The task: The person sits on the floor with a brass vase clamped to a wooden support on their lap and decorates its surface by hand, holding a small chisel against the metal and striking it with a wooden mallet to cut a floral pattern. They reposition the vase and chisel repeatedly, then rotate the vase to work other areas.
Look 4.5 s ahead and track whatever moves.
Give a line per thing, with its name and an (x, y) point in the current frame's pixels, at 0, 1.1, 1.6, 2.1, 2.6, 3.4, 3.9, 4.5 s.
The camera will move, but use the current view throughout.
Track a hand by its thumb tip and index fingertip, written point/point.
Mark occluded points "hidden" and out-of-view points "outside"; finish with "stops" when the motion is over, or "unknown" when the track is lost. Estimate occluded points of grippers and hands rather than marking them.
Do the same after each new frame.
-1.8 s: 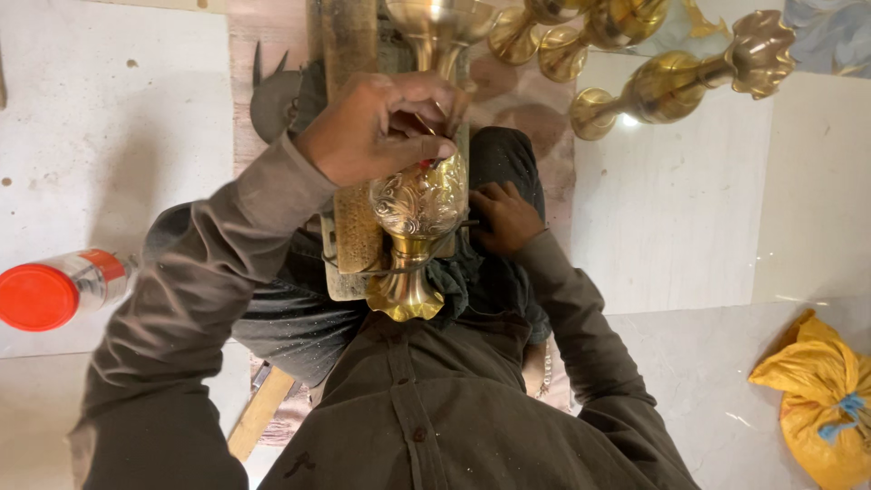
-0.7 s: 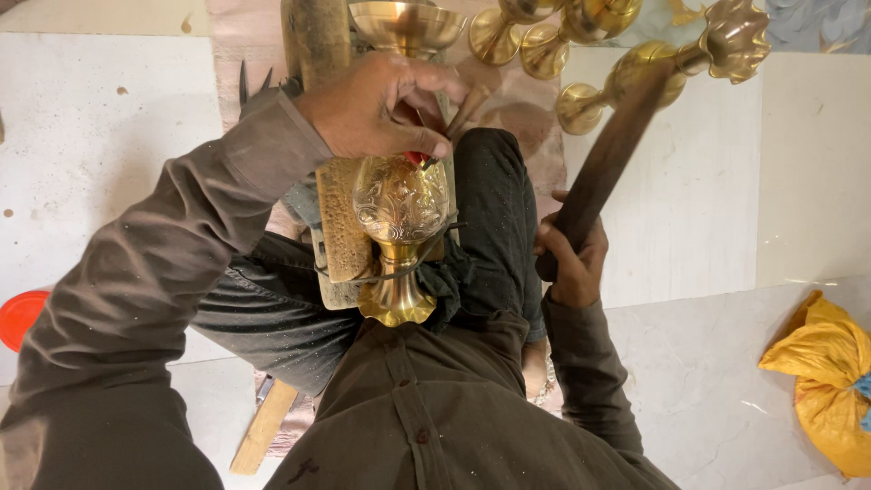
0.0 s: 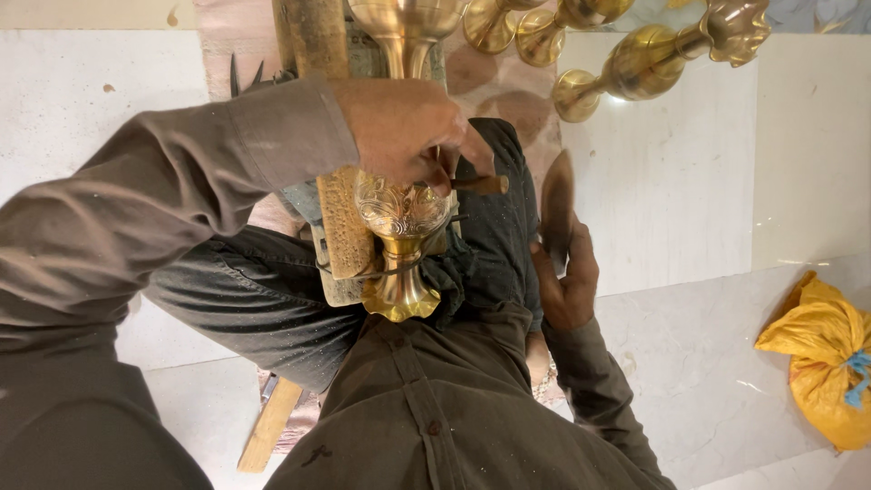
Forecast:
small chisel with red band: (471, 185) (473, 192) (476, 185) (476, 182) (476, 174) (477, 168) stops
flat wooden mallet stick: (557, 211) (589, 237) (585, 222) (594, 217) (542, 202) (557, 198) (608, 189) (621, 181)
left hand: (438, 188)/(488, 176) (432, 183)/(489, 185) (441, 182)/(490, 179) (444, 183)/(492, 172) (438, 175)/(494, 159) (441, 172)/(499, 145) (441, 172)/(491, 143) (444, 173)/(492, 141)
right hand: (537, 244)/(555, 209) (542, 259)/(580, 229) (546, 255)/(588, 219) (544, 249)/(580, 215) (551, 243)/(579, 204) (553, 234)/(588, 196) (559, 231)/(596, 189) (563, 227)/(595, 188)

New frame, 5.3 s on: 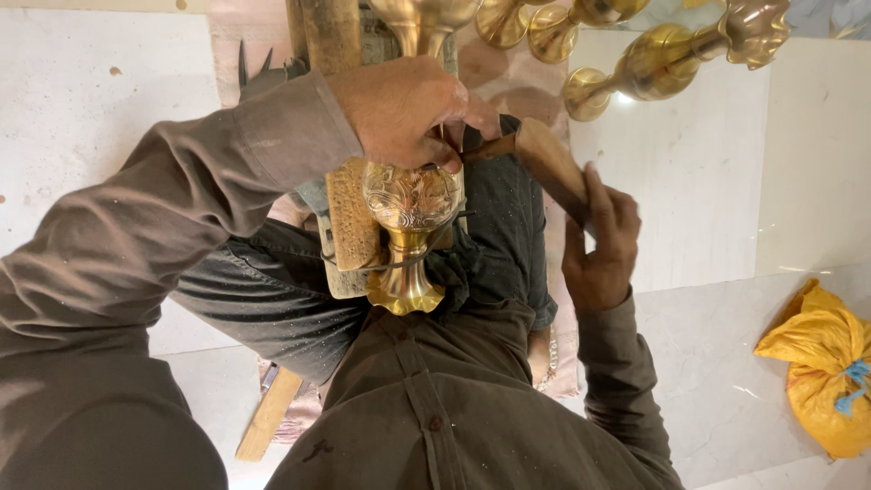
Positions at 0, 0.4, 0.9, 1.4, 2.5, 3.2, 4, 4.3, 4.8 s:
small chisel with red band: (486, 151) (485, 143) (482, 137) (476, 135) (471, 127) (471, 123) (466, 117) stops
flat wooden mallet stick: (558, 174) (622, 162) (572, 153) (593, 149) (618, 100) (616, 83) (547, 97) (557, 102) (542, 94)
left hand: (453, 168)/(499, 133) (455, 163)/(497, 127) (454, 160)/(492, 118) (446, 156)/(483, 117) (452, 150)/(477, 103) (453, 150)/(484, 92) (448, 144)/(465, 91) (449, 140)/(467, 90) (450, 137)/(463, 87)
right hand: (570, 219)/(601, 177) (580, 213)/(617, 168) (573, 200)/(606, 149) (579, 195)/(608, 146) (581, 170)/(607, 111) (581, 159)/(611, 98) (580, 150)/(603, 88) (582, 154)/(595, 92) (572, 146)/(586, 80)

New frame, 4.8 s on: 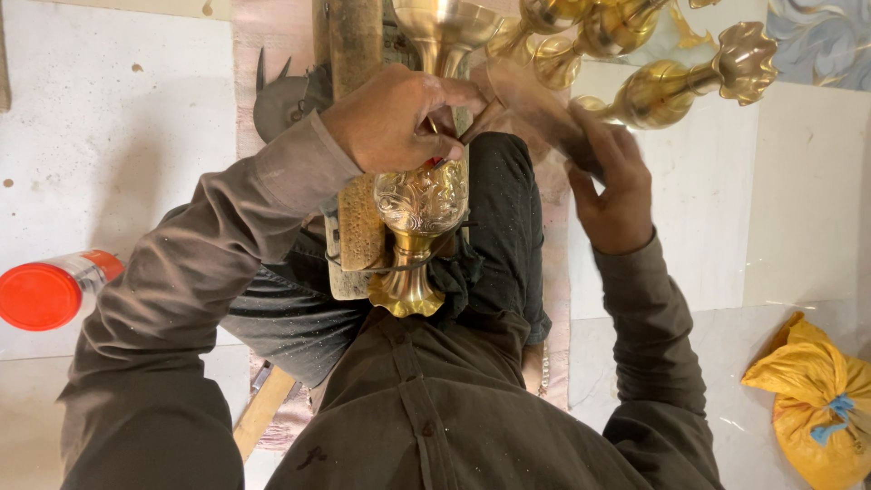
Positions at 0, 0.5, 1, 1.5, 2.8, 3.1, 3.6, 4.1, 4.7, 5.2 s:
small chisel with red band: (474, 129) (470, 124) (469, 125) (467, 120) (455, 111) (455, 109) (452, 107) (450, 104) stops
flat wooden mallet stick: (547, 116) (542, 107) (627, 82) (599, 74) (568, 48) (517, 61) (521, 61) (553, 37) (512, 46) (544, 26)
left hand: (458, 150)/(473, 105) (457, 150)/(472, 108) (459, 148)/(475, 103) (458, 145)/(476, 99) (453, 136)/(462, 89) (453, 138)/(460, 99) (451, 136)/(459, 92) (447, 131)/(455, 85) stops
right hand: (573, 166)/(589, 106) (580, 158)/(600, 100) (578, 151)/(610, 96) (571, 140)/(595, 74) (566, 110)/(574, 35) (570, 107)/(566, 31) (576, 103)/(575, 39) (553, 93)/(551, 22) (560, 88)/(559, 13) (540, 77)/outside

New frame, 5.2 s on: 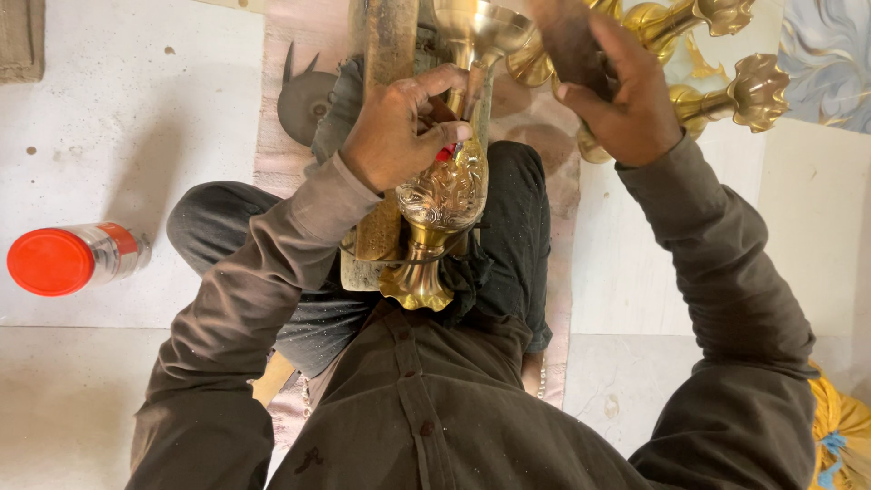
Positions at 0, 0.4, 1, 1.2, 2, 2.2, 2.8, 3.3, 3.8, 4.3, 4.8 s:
small chisel with red band: (468, 106) (467, 106) (466, 108) (464, 103) (462, 101) (462, 100) (457, 98) (457, 100) (455, 102) (451, 97) (448, 100)
flat wooden mallet stick: (570, 41) (556, 37) (521, 53) (586, 34) (569, 22) (538, 22) (591, 23) (584, 19) (586, 19) (565, 14) (494, 32)
left hand: (467, 131)/(478, 86) (465, 131)/(470, 87) (465, 133)/(467, 92) (463, 127)/(461, 78) (461, 130)/(462, 87) (461, 128)/(455, 83) (459, 125)/(454, 77) (458, 128)/(448, 80) (456, 128)/(448, 89) stops
right hand: (562, 89)/(573, 15) (564, 86)/(560, 17) (588, 92)/(573, 25) (579, 78)/(591, 4) (581, 67)/(562, 2) (587, 63)/outside (583, 60)/outside (579, 55)/(558, 1) (587, 55)/outside (590, 56)/(564, 5) (585, 35)/outside

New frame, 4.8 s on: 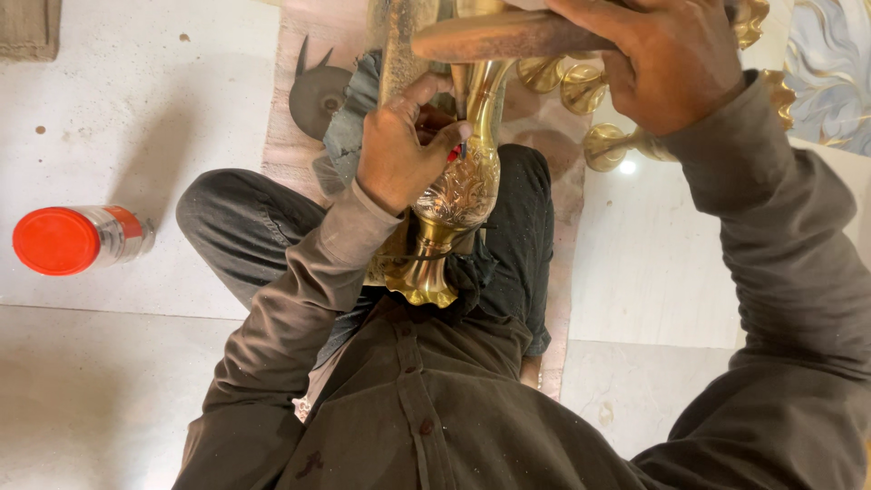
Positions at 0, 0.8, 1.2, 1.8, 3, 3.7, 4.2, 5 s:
small chisel with red band: (460, 101) (456, 99) (450, 101) (448, 103) (506, 145) (512, 160) (514, 159) (510, 152)
flat wooden mallet stick: (510, 35) (617, 17) (504, 23) (605, 15) (561, 181) (610, 183) (602, 174) (669, 167)
left hand: (464, 125)/(456, 89) (461, 124)/(453, 85) (458, 124)/(447, 95) (457, 126)/(443, 90) (487, 163)/(517, 116) (481, 174)/(521, 142) (485, 175)/(524, 142) (488, 169)/(522, 137)
right hand: (600, 43)/outside (609, 42)/outside (598, 31)/outside (606, 41)/(607, 9) (556, 233)/(580, 182) (620, 229)/(644, 187) (622, 232)/(648, 188) (620, 226)/(667, 176)

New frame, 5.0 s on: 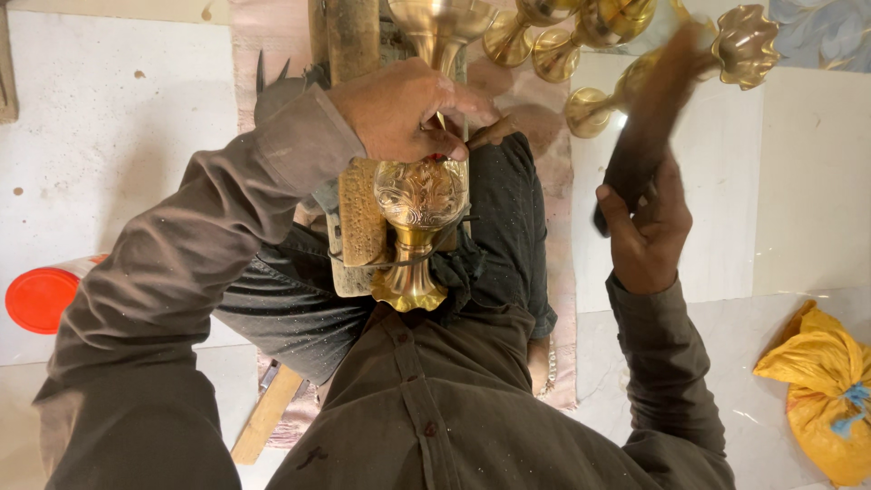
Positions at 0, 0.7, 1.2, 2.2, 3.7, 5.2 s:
small chisel with red band: (482, 137) (481, 134) (461, 112) (457, 105) (380, 55) (339, 241)
flat wooden mallet stick: (649, 127) (648, 131) (536, 158) (554, 58) (552, 107) hidden
left hand: (462, 158)/(492, 119) (459, 154)/(486, 106) (448, 129)/(466, 85) (451, 127)/(467, 74) (392, 80)/(389, 39) (356, 248)/(331, 228)
right hand: (607, 196)/(649, 136) (612, 180)/(645, 138) (557, 205)/(562, 149) (624, 105)/(604, 42) (579, 161)/(587, 102) (502, 148)/(501, 126)

